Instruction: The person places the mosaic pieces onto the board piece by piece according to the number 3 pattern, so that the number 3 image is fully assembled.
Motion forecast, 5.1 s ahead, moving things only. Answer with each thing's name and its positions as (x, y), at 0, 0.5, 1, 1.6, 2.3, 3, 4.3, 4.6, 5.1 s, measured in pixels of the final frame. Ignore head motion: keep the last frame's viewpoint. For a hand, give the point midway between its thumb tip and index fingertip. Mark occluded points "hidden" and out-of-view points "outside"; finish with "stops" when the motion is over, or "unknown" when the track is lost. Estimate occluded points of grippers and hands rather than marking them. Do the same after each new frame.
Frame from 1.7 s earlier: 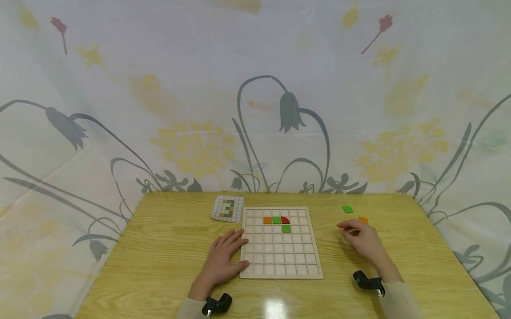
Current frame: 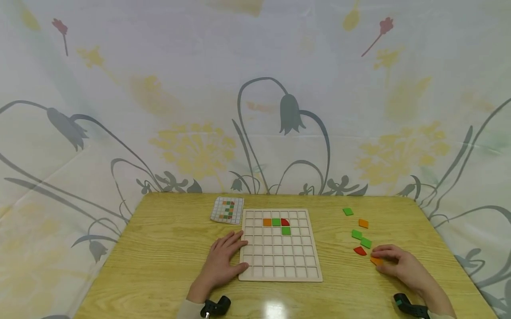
orange square tile: (376, 261) (376, 260) (376, 258) (363, 252) (323, 243) (295, 237) (290, 239) stops
right hand: (372, 259) (372, 259) (371, 257) (359, 251) (321, 243) (292, 237) (292, 238) stops

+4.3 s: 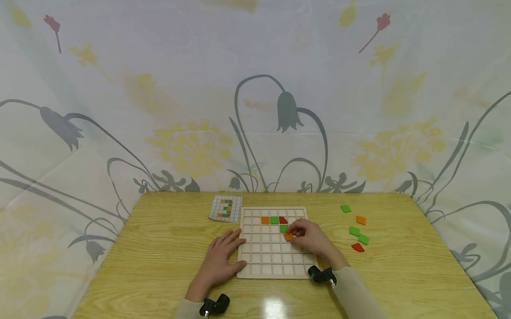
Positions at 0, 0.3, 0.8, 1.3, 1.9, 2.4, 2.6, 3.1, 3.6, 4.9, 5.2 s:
right hand: (290, 236) (289, 238) (288, 239) (287, 238) (287, 238) (287, 238) (288, 236) (295, 231) (312, 227) (366, 232) (363, 236)

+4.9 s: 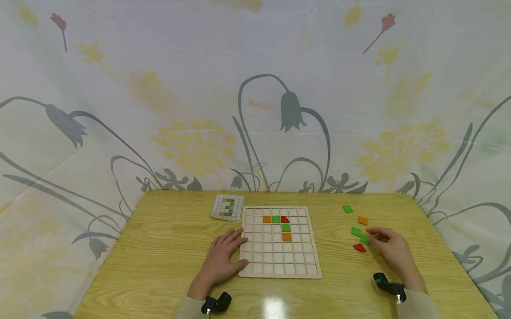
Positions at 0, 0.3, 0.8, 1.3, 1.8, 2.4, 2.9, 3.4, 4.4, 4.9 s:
green square tile: (365, 239) (365, 239) (365, 239) (368, 239) (368, 238) (353, 234) (331, 234) (310, 236) (281, 236) (279, 238)
right hand: (367, 233) (365, 236) (365, 238) (366, 237) (366, 237) (351, 233) (330, 234) (310, 236) (282, 236) (280, 238)

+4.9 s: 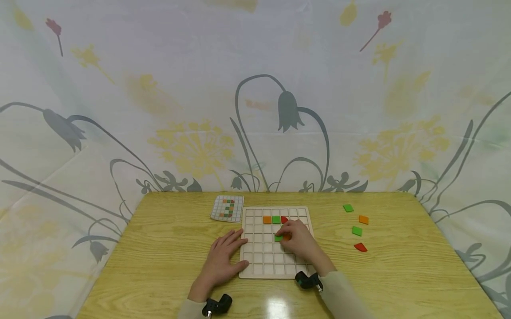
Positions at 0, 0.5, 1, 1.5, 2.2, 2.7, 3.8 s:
right hand: (280, 238) (279, 239) (279, 239) (279, 238) (283, 235) (301, 228) (355, 229)

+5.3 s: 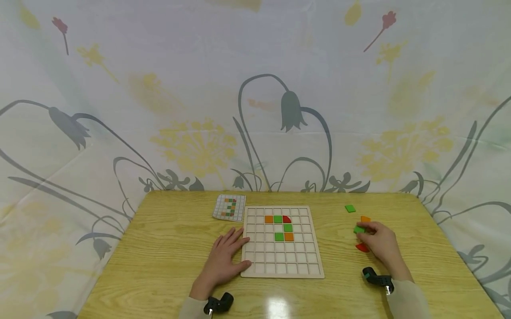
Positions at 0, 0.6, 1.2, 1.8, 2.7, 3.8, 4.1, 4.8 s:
green square tile: (359, 230) (343, 230) (315, 237) (296, 244) (292, 248) stops
right hand: (358, 229) (342, 229) (315, 236) (295, 245) stops

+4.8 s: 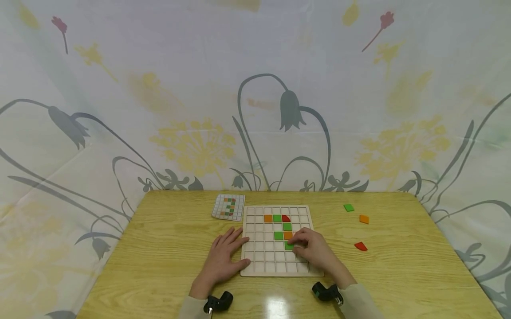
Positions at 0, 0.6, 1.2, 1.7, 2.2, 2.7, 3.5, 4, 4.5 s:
red quarter-circle tile: (360, 246) (360, 246) (360, 246) (360, 246) (360, 246) (360, 245) (354, 241) (334, 244) (309, 250)
right hand: (293, 246) (307, 237) (341, 230) (361, 239) (361, 242) (361, 245) (354, 240) (334, 241) (311, 247)

